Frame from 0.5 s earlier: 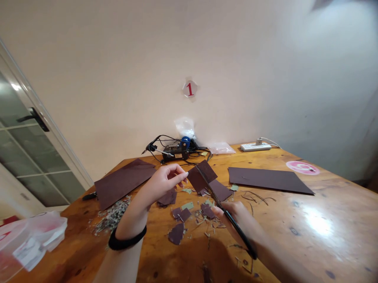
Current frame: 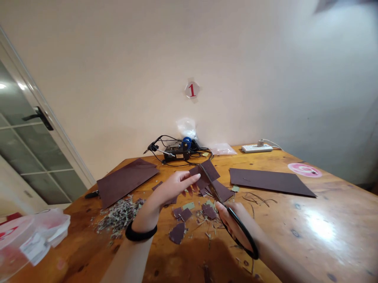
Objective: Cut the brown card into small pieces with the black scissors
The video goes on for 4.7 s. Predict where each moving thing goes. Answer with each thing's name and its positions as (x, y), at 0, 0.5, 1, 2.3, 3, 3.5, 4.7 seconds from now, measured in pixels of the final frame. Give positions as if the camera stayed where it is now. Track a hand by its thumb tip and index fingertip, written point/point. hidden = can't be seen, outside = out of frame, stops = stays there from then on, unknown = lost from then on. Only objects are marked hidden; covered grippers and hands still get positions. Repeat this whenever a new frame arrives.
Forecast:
brown card piece: (204, 175) (201, 176) (204, 177) (205, 178) (205, 179) (209, 177) (203, 185)
left hand: (201, 176)/(196, 187) (200, 178)/(191, 190) (202, 181)/(193, 192) (204, 182)/(195, 194) (204, 184)/(194, 194) (204, 180)/(207, 175) (198, 179)/(210, 169)
right hand: (214, 201)/(226, 221) (211, 208)/(225, 221) stops

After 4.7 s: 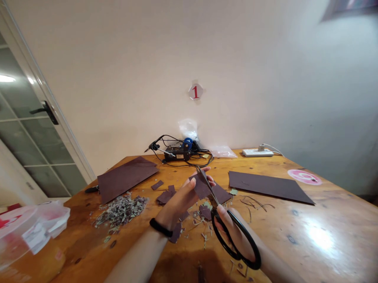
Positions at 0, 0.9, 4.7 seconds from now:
brown card piece: (201, 186) (204, 183) (162, 182)
left hand: (196, 179)/(209, 170) (205, 180)/(203, 179) (167, 181)/(159, 184)

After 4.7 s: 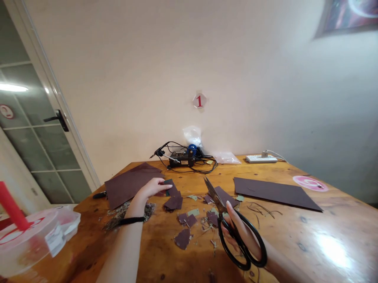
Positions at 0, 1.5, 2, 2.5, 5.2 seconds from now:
brown card piece: (169, 187) (163, 186) (173, 198) (172, 202) hidden
left hand: (176, 187)/(167, 189) (167, 182)/(165, 183) (180, 203)/(174, 204) (161, 178)/(159, 181) (174, 208)/(173, 197)

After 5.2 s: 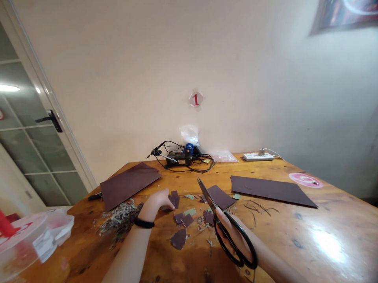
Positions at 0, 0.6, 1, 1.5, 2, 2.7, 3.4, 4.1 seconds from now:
black scissors: (220, 218) (219, 218) (218, 219) (217, 220) (226, 214) (243, 214) stops
stack of brown card pieces: (171, 201) (172, 198) (171, 191) (170, 198) (172, 188) (198, 209) (201, 219) (199, 218)
left hand: (171, 208)/(170, 197) (171, 206)/(175, 193) (173, 196)/(172, 192) (169, 206)/(169, 199) (176, 194)/(174, 192) (204, 207)/(208, 204) (194, 197)/(212, 213) (187, 198)/(206, 208)
right hand: (214, 207)/(219, 228) (213, 209)/(221, 234) (212, 211)/(221, 237) (210, 214)/(220, 240) (217, 211)/(233, 224) (207, 196)/(209, 202) (204, 237)/(198, 209) (201, 232)/(204, 208)

